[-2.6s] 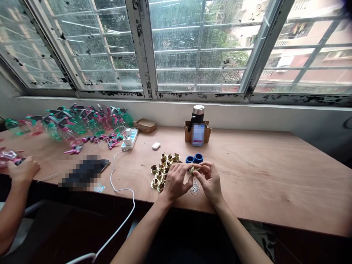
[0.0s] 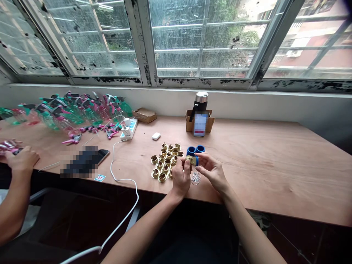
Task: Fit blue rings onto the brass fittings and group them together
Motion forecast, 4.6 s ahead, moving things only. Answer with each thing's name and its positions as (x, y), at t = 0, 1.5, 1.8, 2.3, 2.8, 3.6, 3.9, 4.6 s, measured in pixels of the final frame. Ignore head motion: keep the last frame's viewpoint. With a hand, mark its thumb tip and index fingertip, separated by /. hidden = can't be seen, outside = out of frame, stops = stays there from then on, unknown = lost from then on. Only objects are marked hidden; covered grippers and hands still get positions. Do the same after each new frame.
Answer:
brass fitting: (191, 161) (194, 164) (193, 164) (193, 166) (194, 169) (198, 169) (200, 171) (202, 168)
left hand: (188, 161)/(189, 165) (190, 163)/(194, 162) (189, 162)/(194, 161) (187, 161)/(192, 166) (188, 163)/(194, 167) (191, 165)/(197, 168) (193, 166)/(197, 170) (195, 166)/(197, 169)
right hand: (196, 168)/(196, 155) (201, 161)/(197, 157) (198, 162)/(196, 158) (196, 166)/(196, 166) (198, 168)/(198, 172) (199, 163)/(199, 171) (200, 162)/(202, 172) (202, 158)/(201, 169)

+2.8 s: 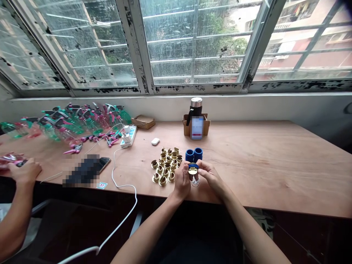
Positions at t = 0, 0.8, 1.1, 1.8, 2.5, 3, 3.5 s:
brass fitting: (193, 171) (197, 171) (199, 172) (200, 170) (199, 166) (195, 165) (194, 166)
left hand: (187, 165)/(193, 170) (190, 167)/(196, 170) (191, 168)/(196, 171) (194, 168)/(196, 171) (195, 167)/(196, 170) (190, 165)/(194, 168) (189, 165)/(193, 168)
right hand: (197, 169)/(197, 173) (198, 165)/(198, 173) (198, 164)/(201, 173) (200, 160)/(200, 171) (201, 159)/(198, 165) (197, 166)/(194, 161) (197, 166)/(195, 168)

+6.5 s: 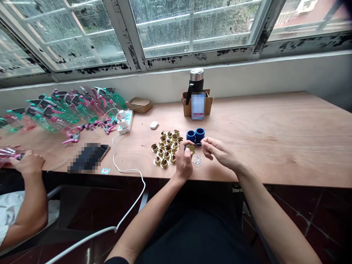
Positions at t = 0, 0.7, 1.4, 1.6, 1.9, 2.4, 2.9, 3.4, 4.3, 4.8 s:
left hand: (188, 147)/(193, 147) (196, 148)/(198, 150) (193, 147)/(194, 148) unknown
right hand: (203, 143)/(205, 150) (199, 145)/(199, 149) (198, 146)/(202, 150) (200, 145)/(203, 148) (202, 143)/(205, 147) (201, 149)/(203, 151) (198, 154)/(200, 155) (197, 154)/(201, 155) (195, 159)/(200, 160) (193, 160)/(198, 162)

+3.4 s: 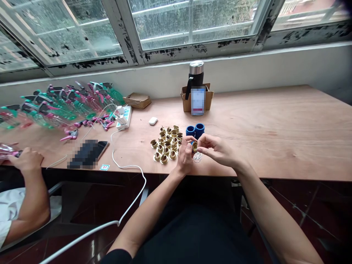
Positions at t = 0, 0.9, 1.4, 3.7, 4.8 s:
left hand: (190, 143)/(195, 143) (189, 145)/(193, 144) (188, 149)/(192, 146) (195, 147)/(194, 139) (199, 147)/(193, 139)
right hand: (197, 150)/(200, 150) (194, 154)/(199, 155) (193, 155)/(197, 157) (199, 146)/(201, 144) (198, 151)/(196, 140)

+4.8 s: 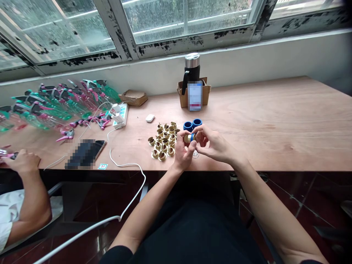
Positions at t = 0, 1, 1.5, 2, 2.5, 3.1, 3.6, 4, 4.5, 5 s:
brass fitting: (188, 139) (207, 142) (210, 143) (213, 141) (213, 136) (213, 136) (213, 136) (213, 136) hidden hidden
blue ring: (193, 138) (211, 142) (214, 143) (211, 142) (211, 138) (211, 138) (211, 138) (211, 138) (211, 138) hidden
brass fitting: hidden hidden (180, 147) (179, 145) (180, 143) (180, 133) (178, 133) (185, 137) (190, 137) (193, 137)
blue ring: (197, 122) (197, 122) (197, 122) (197, 122) (197, 122) (197, 122) (197, 120) (195, 127) (193, 131) (193, 137)
left hand: (196, 143)/(190, 135) (195, 142)/(195, 140) (178, 131)/(180, 130) (184, 150)/(185, 143) (186, 146)/(185, 144) (177, 128)/(183, 132) (175, 128)/(180, 133) (183, 128)/(186, 137) (196, 138)/(192, 134) (199, 143)/(195, 132)
right hand: (196, 147)/(193, 136) (211, 149)/(208, 143) (212, 148)/(209, 144) (215, 145)/(212, 142) (212, 137)/(212, 132) (196, 137)/(196, 123) (197, 136)/(196, 125) (196, 135)/(197, 134) (194, 138)/(196, 137) (192, 143)/(190, 132)

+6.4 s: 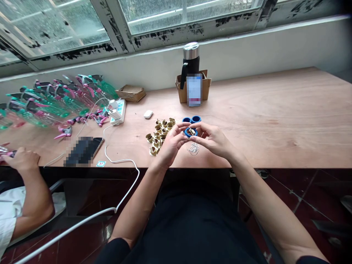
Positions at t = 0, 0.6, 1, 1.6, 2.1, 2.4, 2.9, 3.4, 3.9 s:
brass fitting: (191, 132) (193, 130) (193, 133) (190, 136) (193, 140) stops
blue ring: (191, 133) (193, 131) (193, 133) (190, 137) (193, 142) stops
left hand: (188, 138)/(190, 125) (189, 127)/(193, 132) (190, 131)/(192, 136) (188, 129)/(190, 139) (192, 131)/(190, 143) stops
right hand: (190, 139)/(188, 131) (190, 137)/(190, 127) (190, 137)/(190, 130) (192, 134)/(191, 130) (192, 132)/(194, 134) stops

